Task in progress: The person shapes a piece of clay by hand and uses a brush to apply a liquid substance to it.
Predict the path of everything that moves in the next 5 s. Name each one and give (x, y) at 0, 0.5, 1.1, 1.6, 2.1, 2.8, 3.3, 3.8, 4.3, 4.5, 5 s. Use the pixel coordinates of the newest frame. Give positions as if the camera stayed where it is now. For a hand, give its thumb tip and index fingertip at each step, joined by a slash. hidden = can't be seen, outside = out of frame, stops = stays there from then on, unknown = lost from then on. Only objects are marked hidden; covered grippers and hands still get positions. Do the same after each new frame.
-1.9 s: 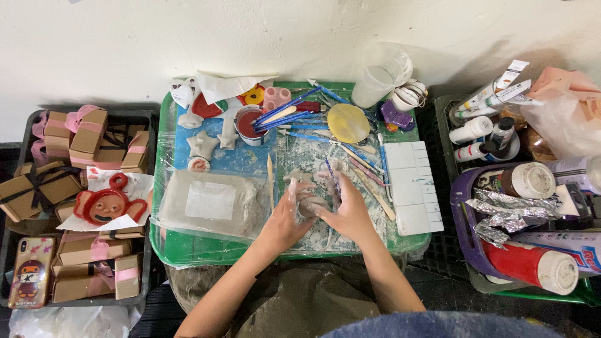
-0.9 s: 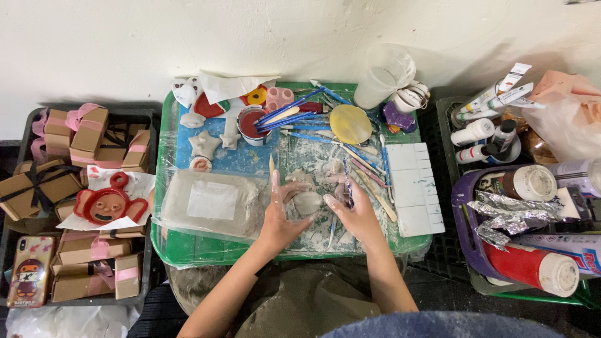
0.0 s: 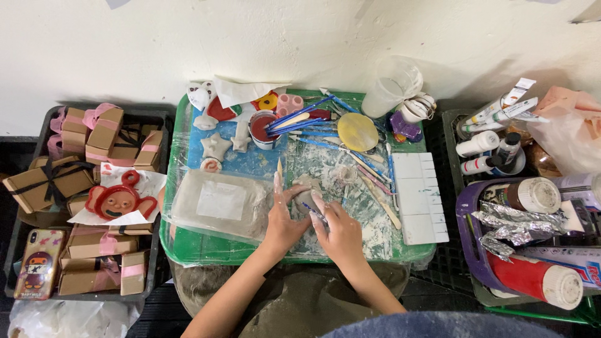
rounded grey clay piece: (304, 203) (306, 202) (311, 208) (316, 209) (313, 207) (314, 208) (313, 212) (314, 214) (310, 209) stops
thin dark blue paintbrush: (315, 213) (325, 213) (324, 200) (356, 198) (351, 197) (340, 198) (342, 205) (343, 195) (338, 224) (325, 234) (324, 238)
left hand: (315, 211)/(273, 173) (314, 214)/(276, 175) (317, 223)/(288, 177) (319, 224)/(291, 178) (319, 220)/(285, 176) (313, 225)/(294, 179) (314, 227)/(296, 185) (315, 227)/(301, 192) (315, 223)/(293, 183) stops
right hand: (312, 215)/(314, 195) (320, 214)/(318, 194) (326, 208)/(328, 200) (345, 196)/(337, 199) (338, 201)/(330, 195) (329, 211)/(327, 202) (322, 222)/(323, 209) (320, 212)/(323, 194) (336, 219)/(329, 202) (324, 228)/(317, 207) (321, 233)/(316, 210)

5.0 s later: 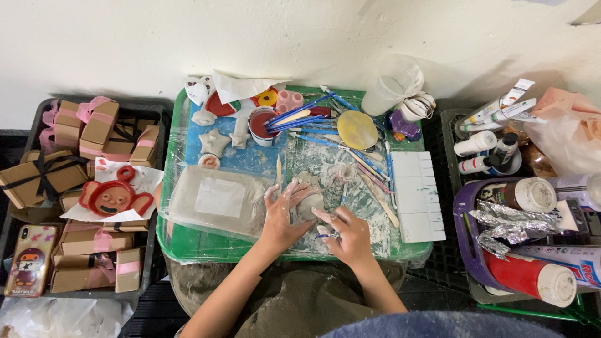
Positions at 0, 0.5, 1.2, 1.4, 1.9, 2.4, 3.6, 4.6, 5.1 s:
thin dark blue paintbrush: (325, 236) (320, 240) (312, 237) (318, 237) (318, 243) (316, 239) (326, 240) (337, 229) (333, 234)
left hand: (313, 220)/(295, 181) (314, 218)/(296, 182) (310, 219)/(308, 188) (314, 218)/(295, 183) (311, 217)/(296, 186) (311, 217)/(296, 181) (311, 217)/(290, 183) (311, 228)/(307, 192) (316, 230)/(311, 198)
right hand: (321, 231)/(317, 208) (310, 236)/(305, 218) (310, 228)/(308, 209) (315, 228)/(314, 205) (311, 237)/(312, 212) (308, 233)/(314, 208) (313, 230)/(315, 211) (332, 229)/(321, 210) (325, 229)/(321, 210)

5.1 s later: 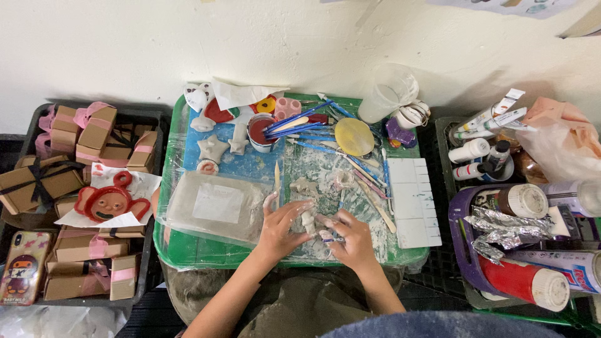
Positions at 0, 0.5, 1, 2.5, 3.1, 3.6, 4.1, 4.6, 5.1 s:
rounded grey clay piece: (308, 222) (311, 219) (323, 214) (342, 191) (341, 192) (342, 194) stops
thin dark blue paintbrush: (332, 240) (330, 249) (341, 242) (366, 226) (371, 224) (369, 226) (377, 226) (364, 231) (371, 227)
left hand: (315, 236)/(309, 204) (316, 233)/(307, 202) (333, 235)/(324, 197) (349, 213)/(355, 182) (346, 210)/(352, 180) (350, 218)/(355, 182) (353, 219)/(357, 179) stops
right hand: (323, 235)/(319, 216) (321, 232)/(322, 211) (332, 238)/(334, 214) (360, 219)/(354, 191) (361, 218)/(360, 190) (353, 219)/(355, 191) (361, 221)/(359, 196) stops

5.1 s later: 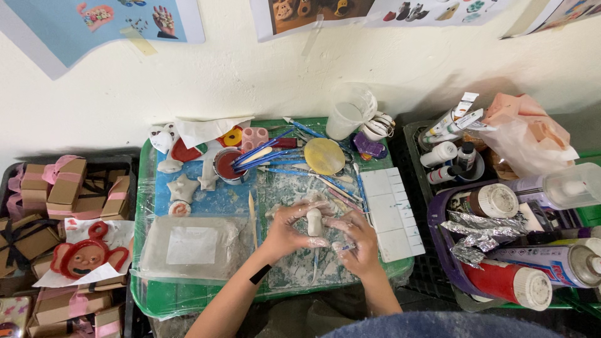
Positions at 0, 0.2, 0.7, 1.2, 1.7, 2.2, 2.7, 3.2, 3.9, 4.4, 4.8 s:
rounded grey clay piece: (315, 223) (313, 223) (311, 221) (305, 220) (299, 213) (300, 212) (307, 217) (306, 217) (302, 214) stops
thin dark blue paintbrush: (344, 251) (340, 251) (342, 252) (365, 245) (333, 256) (343, 246) (371, 229) (369, 234) (365, 227) (357, 224) (366, 222)
left hand: (327, 248)/(326, 203) (327, 247)/(327, 203) (326, 244)/(324, 200) (308, 238)/(320, 203) (300, 229)/(313, 197) (305, 229)/(312, 198) (315, 241)/(319, 202) (315, 240)/(318, 204) (306, 234)/(313, 200) stops
right hand: (330, 245)/(327, 219) (330, 249)/(324, 218) (332, 249)/(326, 223) (352, 238)/(351, 215) (325, 250)/(314, 226) (326, 245)/(316, 228) (395, 219)/(370, 224) (383, 228)/(369, 215) (374, 224)/(372, 207) (359, 222)/(360, 197) (372, 227)/(381, 206)

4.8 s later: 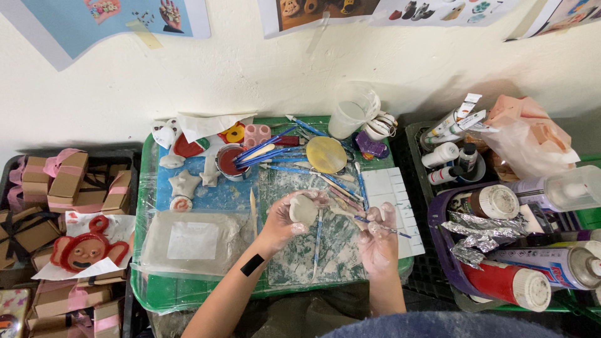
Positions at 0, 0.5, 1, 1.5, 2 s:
rounded grey clay piece: (303, 210) (303, 211) (308, 205) (292, 218) (283, 221)
thin dark blue paintbrush: (368, 222) (371, 219) (386, 222) (333, 215) hidden
left hand: (307, 230)/(315, 196) (308, 229)/(315, 195) (316, 225)/(307, 191) (294, 237)/(287, 207) (288, 237)/(269, 197)
right hand: (373, 227)/(383, 206) (370, 220)/(380, 208) (381, 222)/(385, 210) (324, 228)/(333, 214) (313, 234)/(316, 211)

